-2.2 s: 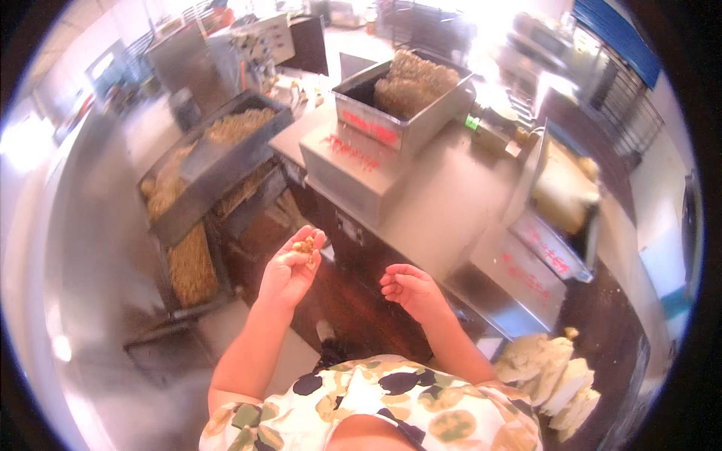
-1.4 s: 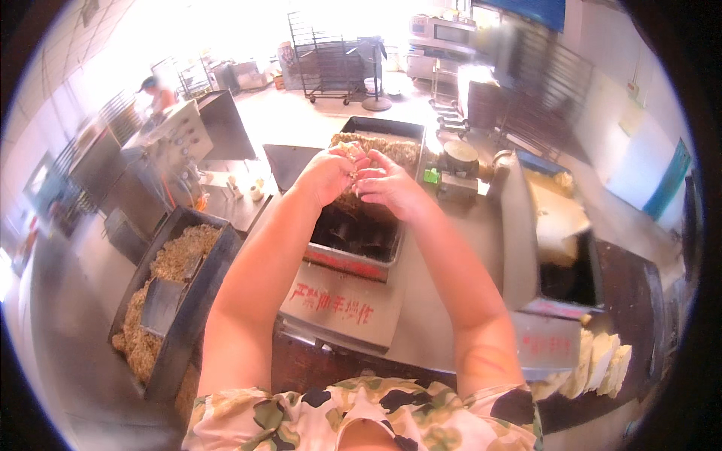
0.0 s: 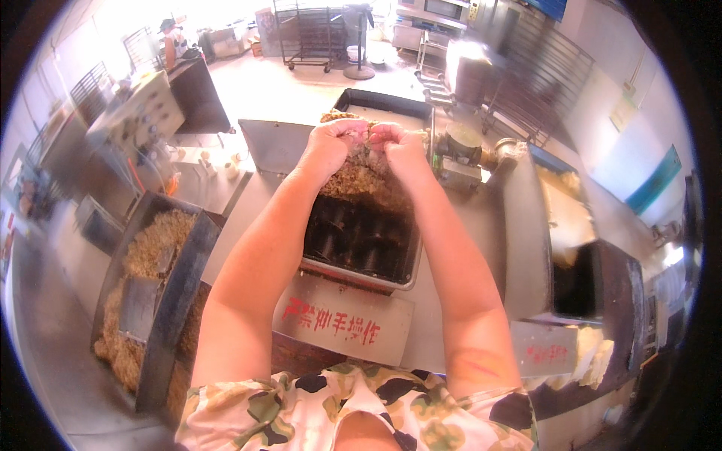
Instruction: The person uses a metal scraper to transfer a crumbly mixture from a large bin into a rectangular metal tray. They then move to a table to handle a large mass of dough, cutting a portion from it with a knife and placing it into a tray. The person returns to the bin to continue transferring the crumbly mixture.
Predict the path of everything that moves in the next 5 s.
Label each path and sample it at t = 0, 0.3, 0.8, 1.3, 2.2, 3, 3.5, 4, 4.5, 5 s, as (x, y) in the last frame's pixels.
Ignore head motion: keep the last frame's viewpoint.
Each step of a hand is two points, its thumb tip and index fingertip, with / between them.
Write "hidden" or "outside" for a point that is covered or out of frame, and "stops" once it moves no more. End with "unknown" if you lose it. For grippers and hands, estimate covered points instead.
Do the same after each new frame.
rectangular metal scoop tray: (139, 307) (139, 307) (139, 307) (139, 307) (122, 291) (174, 222) (178, 223) (184, 237) stops
small metal scraper: (166, 259) (166, 259) (166, 259) (166, 259) (166, 259) (166, 259) (141, 294) (147, 310) (93, 352) (99, 339)
left hand: (361, 132)/(364, 125) (344, 129)/(343, 110) (356, 179)/(354, 177) (209, 248)/(203, 229) (108, 302)/(108, 303) (130, 255)/(132, 254) (121, 303)/(121, 302) (128, 314)/(131, 321) (85, 346)/(84, 352) (96, 335)/(98, 339)
right hand: (379, 141)/(371, 133) (397, 132)/(395, 119) (404, 158)/(401, 142) (403, 170)/(399, 148) (122, 310)/(131, 301) (153, 203)/(160, 191) (153, 199)/(159, 189) (161, 220)/(165, 217) (162, 221)/(163, 217) (165, 222)/(169, 219)

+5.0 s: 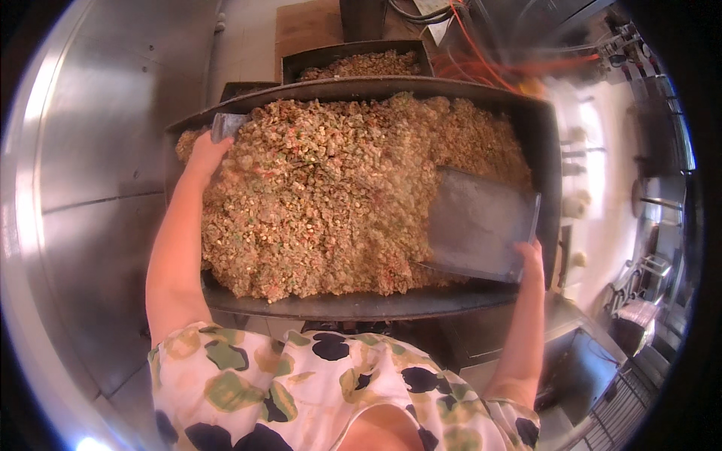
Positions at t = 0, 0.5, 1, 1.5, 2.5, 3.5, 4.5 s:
rectangular metal scoop tray: (483, 225) (484, 231) (487, 241) (488, 233) (482, 232) (479, 230) (485, 236)
small metal scraper: (229, 127) (330, 161) (419, 175) (310, 112) (314, 191) (339, 197) (485, 212)
left hand: (231, 139)/(228, 140) (326, 174)/(326, 155) (410, 185)/(407, 180) (319, 127)/(311, 128) (323, 212)/(310, 204) (369, 224)/(361, 206) (469, 220)/(478, 201)

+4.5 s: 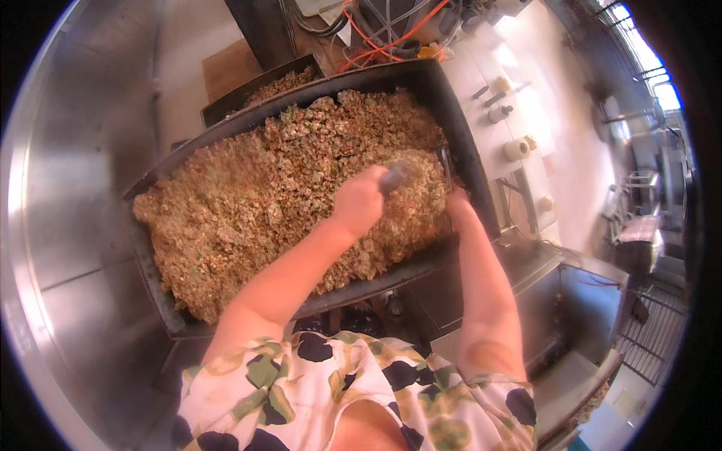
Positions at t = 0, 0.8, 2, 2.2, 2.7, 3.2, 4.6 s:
rectangular metal scoop tray: (408, 201) (387, 193) (378, 189) (383, 210) (511, 330) (570, 426) (622, 411)
small metal scraper: (394, 177) (294, 162) stops
left hand: (374, 190)/(378, 169) (357, 154)/(340, 163) (312, 181)/(314, 183) (310, 207)/(324, 200) (507, 335)/(500, 318) (601, 413)/(589, 410) unknown
right hand: (449, 195)/(447, 186) (430, 186)/(428, 173) (441, 164)/(440, 150) (456, 177)/(453, 157) (572, 312)/(570, 281) (583, 440)/(588, 425) (562, 447)/(553, 444)

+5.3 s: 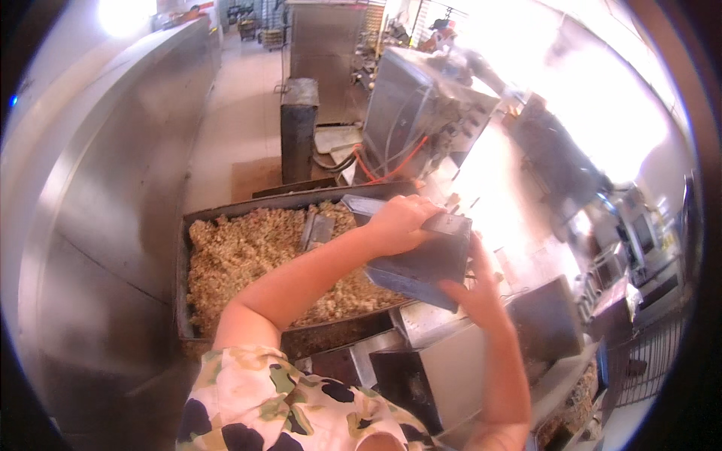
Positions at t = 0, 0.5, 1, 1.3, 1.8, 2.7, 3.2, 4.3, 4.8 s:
rectangular metal scoop tray: (415, 250) (388, 254) (410, 255) (416, 253) (401, 265) (395, 274) (395, 273) (389, 275) (391, 285)
small metal scraper: (317, 231) (317, 231) (317, 232) (231, 254) (199, 317) (318, 266) (192, 251) (273, 258) (383, 249)
left hand: (431, 233)/(438, 210) (281, 210)/(279, 213) (307, 238)/(300, 237) (225, 261)/(215, 257) (207, 323)/(203, 320) (311, 284)/(312, 275) (199, 260)/(192, 261) (278, 273)/(277, 271) (366, 258)/(368, 258)
right hand: (451, 278)/(476, 237) (426, 244)/(430, 238) (434, 243)/(442, 228) (442, 239)/(444, 225) (425, 251)/(423, 243) (419, 262)/(418, 256) (417, 262)/(416, 259) (414, 260)/(413, 257) (416, 266)/(415, 263)

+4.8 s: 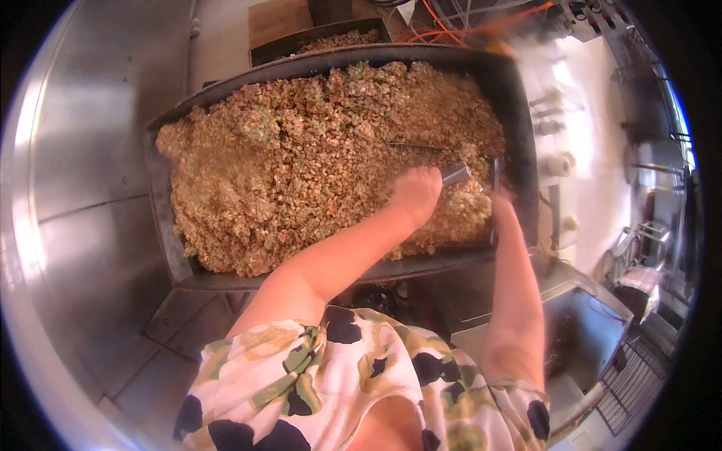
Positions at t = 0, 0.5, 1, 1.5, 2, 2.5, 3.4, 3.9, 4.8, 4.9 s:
rectangular metal scoop tray: (447, 205) (441, 200) (443, 203) (446, 203) (443, 203) (445, 203) (447, 174) (438, 165) (496, 293) (522, 358)
small metal scraper: (453, 175) (220, 243) (258, 230) (342, 181) (384, 176) (322, 133) (316, 141) stops
left hand: (424, 185)/(427, 185) (225, 250)/(220, 247) (274, 244)/(280, 242) (375, 205)/(377, 194) (399, 198)/(399, 184) (348, 153)/(340, 135) (399, 127)/(378, 137) (406, 132)/(380, 142) (453, 221)/(433, 200) (519, 317)/(502, 275)
right hand: (487, 196)/(487, 185) (487, 196)/(490, 182) (486, 195)/(487, 184) (481, 195)/(483, 183) (479, 192)/(481, 181) (480, 192)/(481, 181) (495, 144)/(477, 156) (485, 171)/(472, 172) (540, 269)/(533, 242) (553, 334)/(552, 308)

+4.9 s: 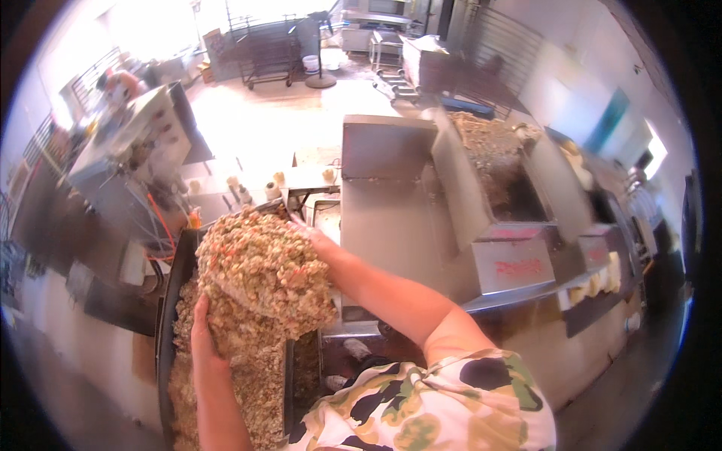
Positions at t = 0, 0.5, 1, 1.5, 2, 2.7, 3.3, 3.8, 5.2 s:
rectangular metal scoop tray: (262, 274) (484, 173) (519, 148) (526, 131) (534, 123) (418, 119) (398, 204) (406, 199) hidden
left hand: (203, 297)/(212, 295) (439, 145)/(440, 152) (501, 104)/(500, 129) (500, 97)/(494, 110) (508, 88)/(503, 88) (377, 133)/(370, 130) (377, 218)/(378, 219) (391, 226)/(394, 231) (555, 176)/(554, 161)
right hand: (291, 225)/(290, 221) (524, 144)/(503, 147) (556, 144)/(548, 138) (551, 142)/(551, 133) (568, 135)/(571, 122) (531, 180)/(523, 175) (536, 180)/(527, 179) (535, 178)/(527, 179) (574, 172)/(549, 160)

